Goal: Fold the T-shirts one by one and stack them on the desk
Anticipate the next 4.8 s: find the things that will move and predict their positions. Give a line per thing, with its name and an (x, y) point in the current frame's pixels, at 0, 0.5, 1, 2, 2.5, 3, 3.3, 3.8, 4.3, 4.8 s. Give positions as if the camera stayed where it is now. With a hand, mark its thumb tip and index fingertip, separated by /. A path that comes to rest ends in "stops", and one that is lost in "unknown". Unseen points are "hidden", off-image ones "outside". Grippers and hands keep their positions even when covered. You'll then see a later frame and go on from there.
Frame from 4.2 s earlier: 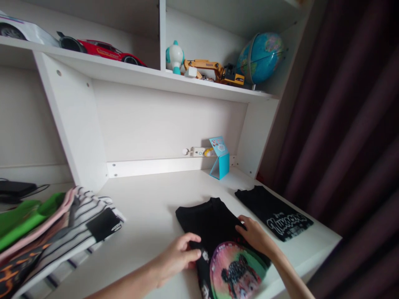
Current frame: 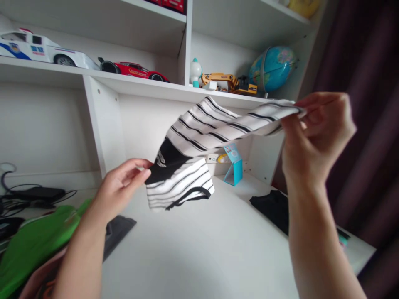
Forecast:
white T-shirt with black stripes: (196, 149) (204, 176) (208, 226) (210, 230) (211, 233) (208, 229) (208, 230) (210, 232) (202, 231) (203, 235)
left hand: (148, 174)/(148, 172) (173, 175)/(172, 176) (175, 209)/(176, 209) (206, 223)/(197, 207) (195, 241)/(195, 218) (191, 216)/(186, 204) unknown
right hand: (282, 115)/(288, 106) (243, 134)/(244, 132) (249, 237)/(242, 228) (233, 207)/(229, 202) (231, 193)/(232, 190) (217, 193)/(218, 190) (228, 184)/(224, 183) (225, 187)/(226, 185) unknown

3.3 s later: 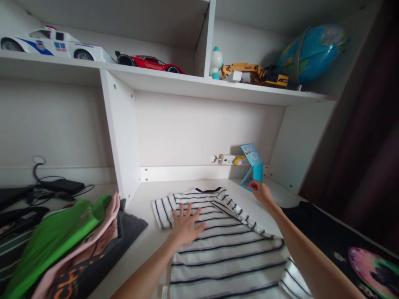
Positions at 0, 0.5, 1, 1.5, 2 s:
white T-shirt with black stripes: (225, 241) (226, 243) (219, 243) (219, 246) (224, 253)

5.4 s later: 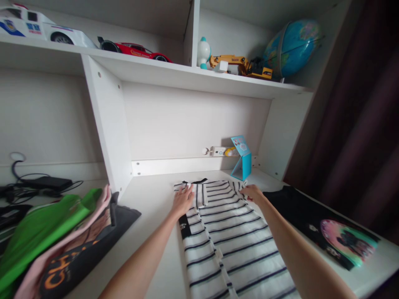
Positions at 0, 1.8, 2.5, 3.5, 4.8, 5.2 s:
white T-shirt with black stripes: (229, 234) (212, 223) (211, 220) (218, 237) (214, 232) (218, 231)
left hand: (194, 193)/(193, 185) (198, 200)/(192, 191) (199, 199)/(193, 190) (199, 198)/(193, 189) (212, 180)/(210, 182) (209, 179)/(208, 181)
right hand: (237, 185)/(239, 184) (210, 180)/(211, 180) (210, 180)/(212, 179) outside/(267, 266) unknown

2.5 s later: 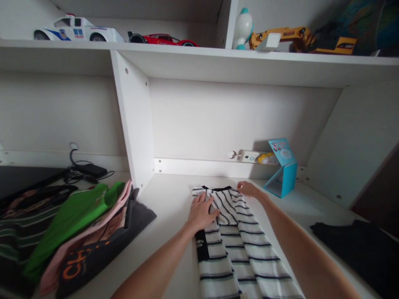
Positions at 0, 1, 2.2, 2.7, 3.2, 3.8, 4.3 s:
white T-shirt with black stripes: (234, 241) (244, 274) (236, 254) (241, 255) (245, 259) (249, 259) (252, 268)
left hand: (220, 211)/(214, 197) (220, 209)/(214, 196) (237, 188)/(235, 190) (234, 186)/(232, 188) (231, 188)/(229, 189) (229, 189)/(228, 186) (254, 207)/(247, 193)
right hand: (236, 188)/(237, 187) outside unknown

